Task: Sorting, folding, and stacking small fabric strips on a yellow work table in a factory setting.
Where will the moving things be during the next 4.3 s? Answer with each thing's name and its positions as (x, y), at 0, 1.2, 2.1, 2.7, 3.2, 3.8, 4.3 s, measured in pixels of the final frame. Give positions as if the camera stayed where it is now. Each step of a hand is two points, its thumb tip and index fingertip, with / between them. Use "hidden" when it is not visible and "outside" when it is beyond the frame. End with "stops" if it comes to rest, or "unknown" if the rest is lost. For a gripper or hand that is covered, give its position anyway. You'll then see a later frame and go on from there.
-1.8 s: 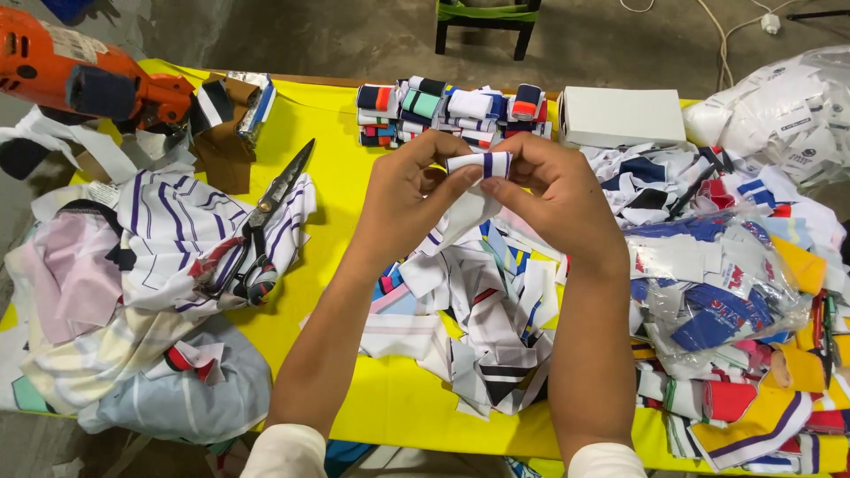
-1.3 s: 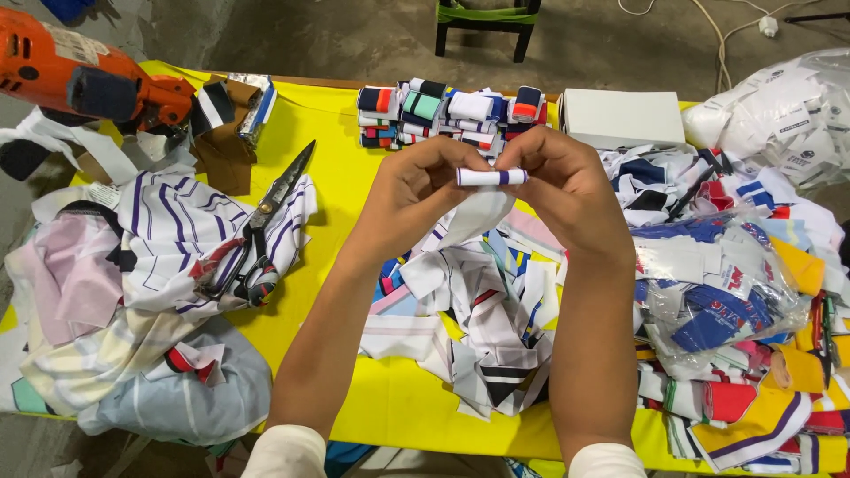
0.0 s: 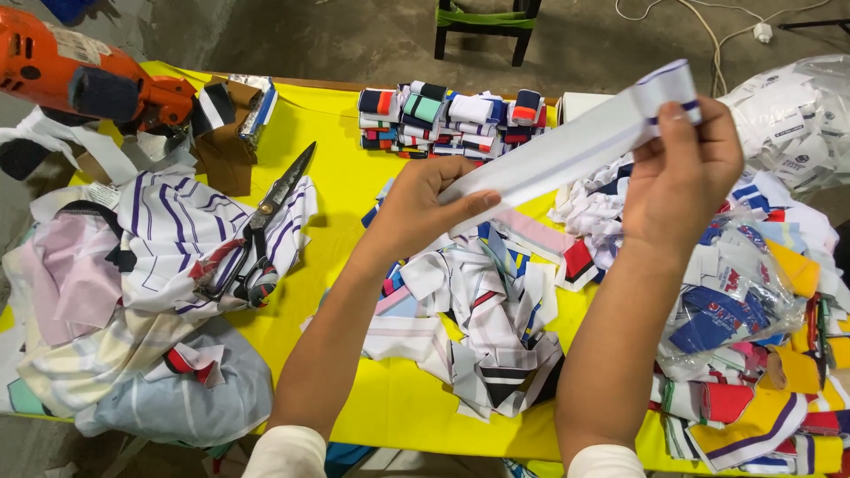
white fabric strip with purple stripes: (584, 143) (487, 195) (344, 136) (479, 183) (493, 179) (489, 198) (488, 170)
left hand: (501, 197)/(485, 197) (491, 185)/(490, 166) (151, 95)/(175, 112) (482, 182)/(482, 167) (482, 184)/(489, 161) (475, 187)/(498, 158) (475, 172)/(474, 148)
right hand: (666, 108)/(680, 105) (503, 179)/(492, 169) (537, 177)/(541, 189) (487, 203)/(484, 164) (507, 173)/(501, 153) (507, 189)/(503, 171) (462, 213)/(452, 177)

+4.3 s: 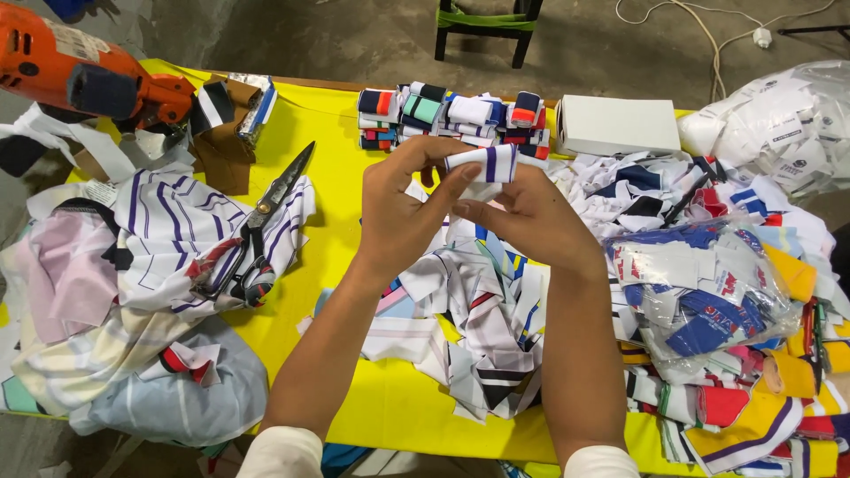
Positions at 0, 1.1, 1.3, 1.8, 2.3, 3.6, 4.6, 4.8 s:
white fabric strip with purple stripes: (485, 170) (385, 141) (397, 162) (482, 186) (524, 162) (479, 187) (362, 142) (364, 142)
left hand: (471, 172)/(470, 148) (248, 83)/(247, 86) (375, 115)/(371, 104) (480, 190)/(488, 163) (493, 219)/(489, 181) (477, 198)/(481, 166) (229, 86)/(221, 83) (211, 86)/(212, 85)
right hand: (458, 214)/(448, 177) (557, 193)/(562, 187) (541, 183)/(541, 158) (492, 197)/(481, 163) (567, 143)/(573, 130) (488, 194)/(480, 171) (492, 202)/(511, 209) (522, 206)/(531, 207)

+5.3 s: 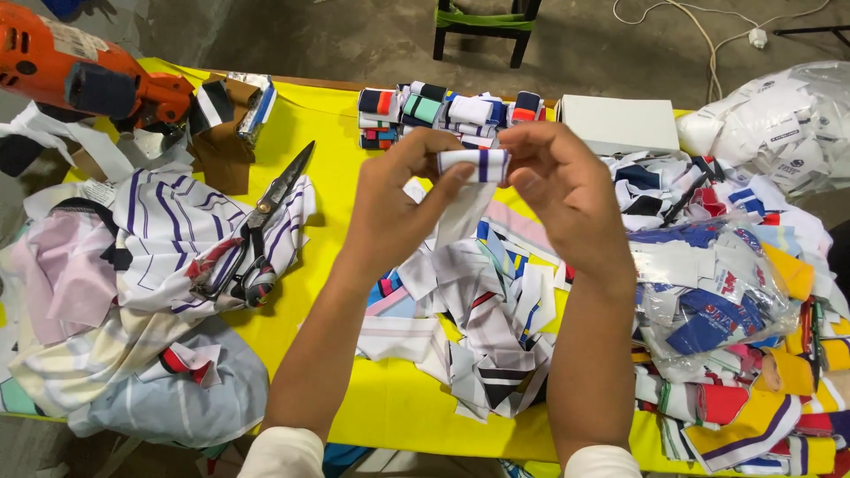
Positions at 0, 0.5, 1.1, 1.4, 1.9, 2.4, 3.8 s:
white fabric strip with purple stripes: (470, 179) (477, 174) (474, 171) (477, 174) (495, 198) (490, 205) (498, 184)
left hand: (469, 171)/(462, 154) (470, 169)/(472, 145) (466, 170)/(474, 146) (470, 169)/(475, 147) (478, 196)/(499, 171) (470, 200)/(506, 172) (480, 184)/(498, 159)
right hand: (514, 174)/(502, 140) (510, 147)/(503, 117) (495, 166)/(476, 137) (492, 177)/(487, 153) (513, 186)/(503, 165) (517, 184)/(508, 168) (513, 177)/(507, 157)

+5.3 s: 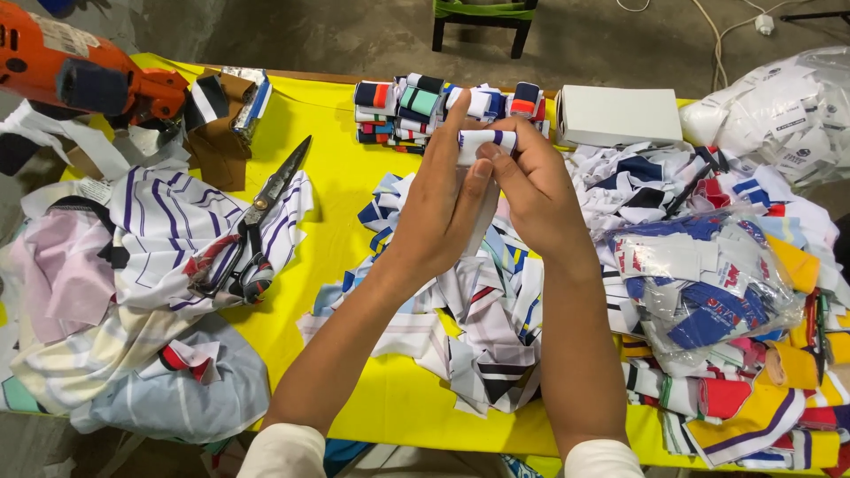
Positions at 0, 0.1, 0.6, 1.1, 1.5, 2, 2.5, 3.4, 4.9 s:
white fabric strip with purple stripes: (483, 153) (483, 153) (539, 164) (601, 143) (477, 173) (478, 178) (439, 146) (364, 123) (480, 188)
left hand: (485, 159)/(468, 94) (478, 158)/(472, 102) (516, 206)/(511, 193) (457, 245)/(459, 239) (477, 188)/(478, 148) (469, 175)/(474, 151) (414, 125)/(408, 120) (241, 88)/(241, 88) (471, 185)/(478, 166)
right hand: (488, 144)/(475, 138) (490, 144)/(476, 140) (590, 106)/(591, 110) (686, 99)/(682, 96) (488, 173)/(475, 165) (491, 166)/(478, 158) (450, 191)/(442, 179) (520, 196)/(518, 191) (493, 178)/(494, 160)

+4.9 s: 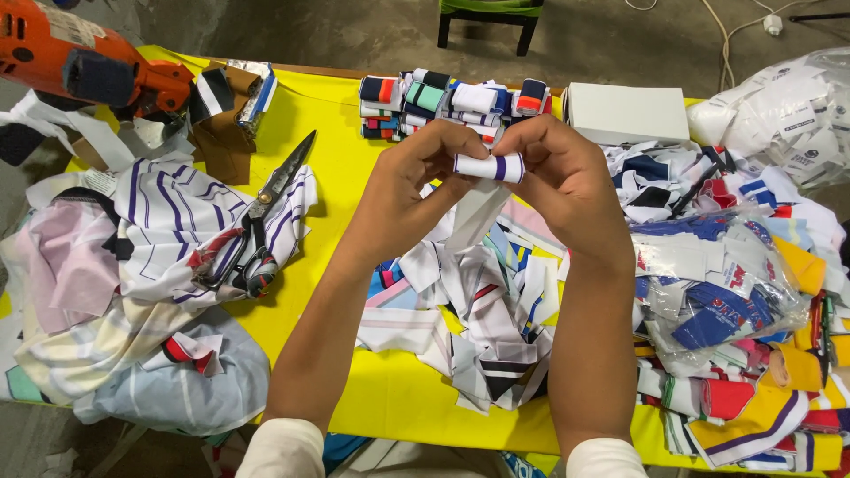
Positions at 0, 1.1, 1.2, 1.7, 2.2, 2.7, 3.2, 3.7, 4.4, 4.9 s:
white fabric strip with purple stripes: (485, 181) (484, 171) (484, 171) (482, 174) (387, 134) (300, 99) (473, 171) (484, 164) (493, 172) (488, 170)
left hand: (475, 177)/(482, 158) (482, 165)/(488, 136) (482, 164)/(488, 138) (480, 154)/(479, 134) (346, 90)/(345, 88) (265, 68)/(263, 69) (474, 148)/(468, 126) (477, 159)/(483, 132) (461, 159)/(487, 113) (483, 151)/(490, 135)
right hand: (497, 170)/(499, 153) (502, 170)/(495, 157) (502, 171)/(494, 156) (484, 175)/(480, 156) (415, 201)/(409, 185) (445, 192)/(446, 187) (497, 148)/(488, 134) (500, 164)/(496, 137) (522, 161)/(504, 140) (508, 161)/(519, 67)

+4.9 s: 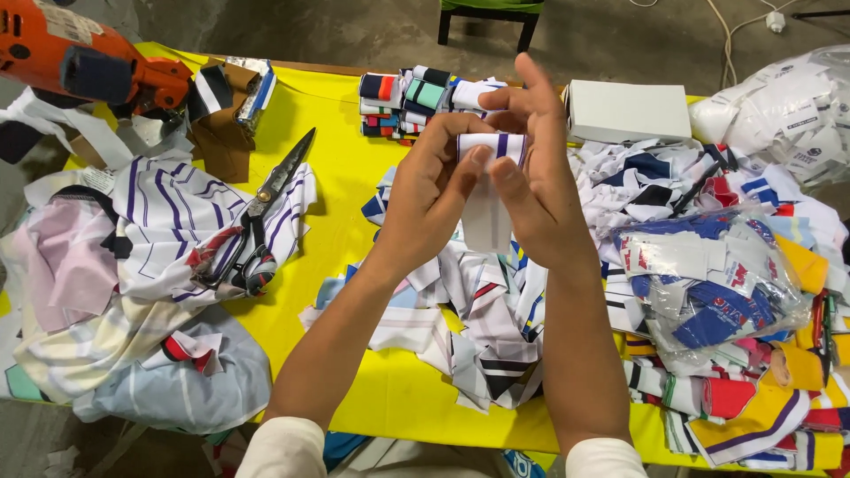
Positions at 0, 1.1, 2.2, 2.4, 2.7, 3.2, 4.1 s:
left hand: (483, 150)/(491, 134) (489, 165)/(494, 134) (478, 179)/(503, 146) (496, 173)/(494, 137) (483, 161)/(484, 138) (479, 162)/(483, 133) (478, 175)/(501, 151)
right hand: (507, 161)/(519, 65) (513, 155)/(507, 141) (528, 164)/(522, 136) (523, 166)/(520, 134) (508, 162)/(499, 144) (510, 167)/(503, 139) (516, 160)/(507, 144)

